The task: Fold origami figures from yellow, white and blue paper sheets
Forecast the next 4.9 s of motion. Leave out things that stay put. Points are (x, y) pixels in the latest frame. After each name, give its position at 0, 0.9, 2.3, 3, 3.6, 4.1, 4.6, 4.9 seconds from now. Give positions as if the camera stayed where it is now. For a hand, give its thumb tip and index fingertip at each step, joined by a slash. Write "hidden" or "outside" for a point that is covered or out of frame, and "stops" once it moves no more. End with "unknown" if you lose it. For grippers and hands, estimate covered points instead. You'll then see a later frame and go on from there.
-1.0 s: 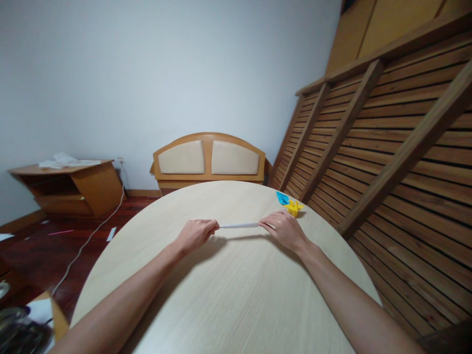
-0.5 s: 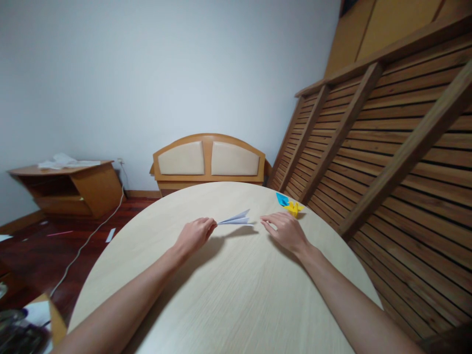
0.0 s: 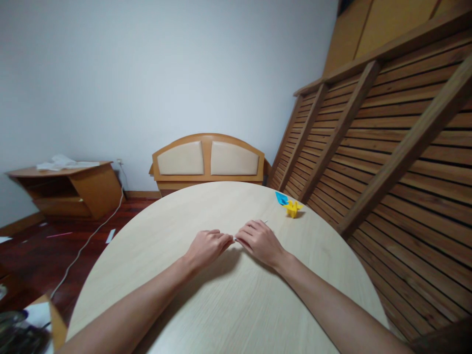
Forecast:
white paper sheet (paper airplane): (235, 239) (247, 229) (241, 233) (239, 234) (239, 237) (239, 236) (240, 234) (242, 227)
left hand: (232, 240)/(226, 244) (215, 233)/(215, 237) (223, 232)/(224, 235) (206, 229)/(210, 228) (203, 231)/(208, 231) (205, 231)/(209, 232) (206, 230)/(210, 232) (206, 231)/(211, 228)
right hand: (237, 240)/(237, 239) (252, 229)/(253, 230) (249, 237)/(247, 233) (255, 245)/(251, 225) (264, 239)/(256, 231) (257, 238)/(253, 235) (257, 232)/(253, 233) (261, 226)/(258, 226)

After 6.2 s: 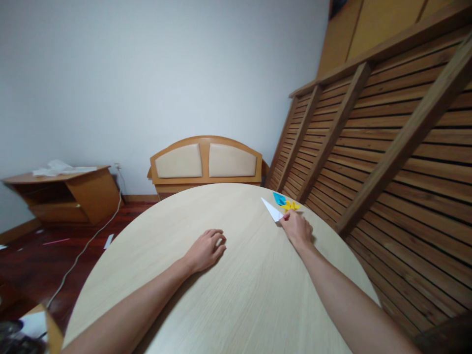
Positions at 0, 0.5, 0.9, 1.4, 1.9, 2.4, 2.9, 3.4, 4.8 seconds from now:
white paper sheet (paper airplane): (274, 211) (273, 212) (273, 211) (273, 211) (273, 211) (273, 211) (273, 211) (259, 211) (227, 239)
left hand: (224, 246)/(227, 243) (224, 246)/(227, 242) (223, 246)/(227, 242) (230, 255)/(231, 237) unknown
right hand: (284, 218)/(284, 219) (283, 220)/(283, 221) (263, 226)/(260, 224) (239, 257)/(237, 233) unknown

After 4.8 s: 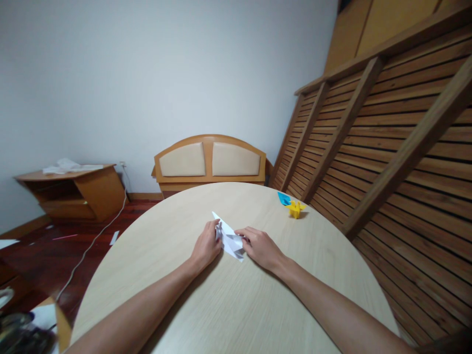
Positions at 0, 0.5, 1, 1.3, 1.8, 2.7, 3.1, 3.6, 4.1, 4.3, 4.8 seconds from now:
white paper sheet (paper airplane): (231, 239) (237, 240) (241, 248) (239, 248) (244, 255) (245, 257) (241, 259) (245, 264) stops
yellow origami paper: (296, 209) (296, 209) (296, 209) (296, 209) (296, 209) (296, 209) (296, 209) (296, 209) (296, 209) (296, 209) (252, 215)
left hand: (218, 239)/(222, 223) (219, 236)/(226, 221) (231, 237)/(226, 226) (231, 235)/(224, 224) (233, 235)/(230, 228) (211, 216)/(212, 219) (210, 218)/(211, 220) (239, 254)/(241, 236) (239, 255)/(234, 234) (237, 249)/(234, 231) (237, 234)/(237, 228)
right hand: (243, 240)/(231, 234) (252, 234)/(242, 222) (251, 227)/(242, 219) (252, 228)/(242, 221) (248, 228)/(247, 227) (266, 210)/(265, 211) (263, 215)/(263, 218) (255, 228)/(248, 223) (254, 235)/(254, 227) (280, 218)/(280, 214) (261, 217)/(254, 212)

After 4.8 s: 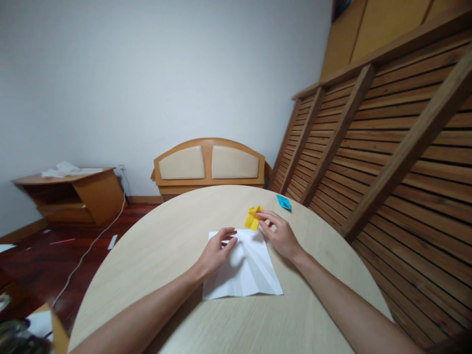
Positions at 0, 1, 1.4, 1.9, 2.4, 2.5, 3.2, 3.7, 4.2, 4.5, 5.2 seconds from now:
yellow origami paper: (253, 218) (240, 234) (245, 241) (243, 242) (240, 235) (238, 234) (238, 232) (240, 245) (242, 240) (241, 248) (240, 245)
left hand: (238, 238)/(238, 231) (240, 242)/(238, 239) (240, 244)/(241, 246) (239, 245)/(239, 245) (240, 238)/(237, 240) stops
right hand: (261, 221)/(255, 215) (240, 240)/(242, 223) (241, 242)/(239, 236) (243, 237)/(245, 235) (242, 236)/(245, 223) (241, 239)/(245, 228) (242, 237)/(238, 233) (241, 238)/(243, 241) (243, 234)/(241, 234) (244, 242)/(240, 232) (243, 243)/(241, 238)

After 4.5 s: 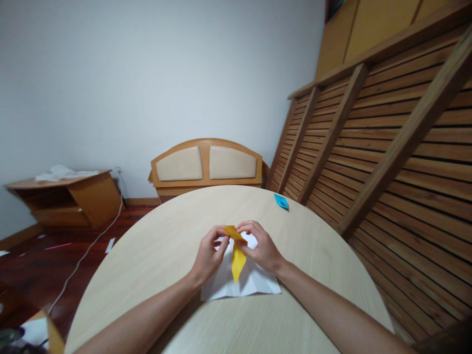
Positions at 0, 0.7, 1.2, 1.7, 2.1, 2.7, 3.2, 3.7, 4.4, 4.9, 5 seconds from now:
yellow origami paper: (237, 249) (236, 247) (232, 230) (229, 230) (228, 230) (229, 232) (233, 236) (234, 233) (239, 230) (234, 231) (235, 233)
left hand: (229, 237)/(231, 236) (230, 238)/(232, 238) (228, 230)/(222, 229) (230, 232)/(222, 229) (228, 234)/(222, 229) (231, 234)/(226, 229) (231, 234)/(226, 231) (231, 234)/(227, 230) (231, 233)/(226, 230) (230, 232)/(229, 233) (231, 232)/(228, 235)
right hand: (241, 242)/(236, 233) (240, 243)/(238, 239) (243, 234)/(240, 231) (235, 242)/(231, 234) (236, 244)/(234, 244) (238, 240)/(230, 234) (244, 242)/(232, 231) (248, 229)/(240, 226) (247, 224)/(244, 223) (239, 243)/(235, 227) (242, 243)/(235, 228)

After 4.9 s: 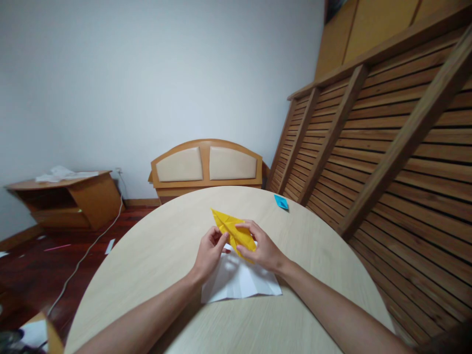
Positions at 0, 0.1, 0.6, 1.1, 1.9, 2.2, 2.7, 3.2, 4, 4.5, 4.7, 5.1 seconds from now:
yellow origami paper: (235, 232) (235, 234) (234, 232) (235, 229) (234, 229) (235, 222) (246, 231) (244, 243) (221, 231) (225, 238) (228, 235) (234, 241)
left hand: (231, 233)/(229, 235) (231, 233)/(228, 236) (232, 233)/(232, 234) (232, 234)/(235, 235) (230, 234)/(232, 226) (227, 236)/(228, 230) (223, 227)/(235, 227) (234, 247)/(244, 242) (224, 228)/(224, 225) (214, 223)/(217, 223) (211, 223)/(217, 222) (216, 227)/(221, 225)
right hand: (239, 244)/(236, 228) (242, 244)/(236, 229) (245, 231)/(238, 228) (240, 242)/(238, 234) (241, 241)/(239, 240) (250, 230)/(248, 229) (261, 228)/(259, 230) (250, 228)/(251, 229) (237, 250)/(229, 242) (249, 246)/(238, 246) (253, 243)/(248, 240) (243, 244)/(255, 226)

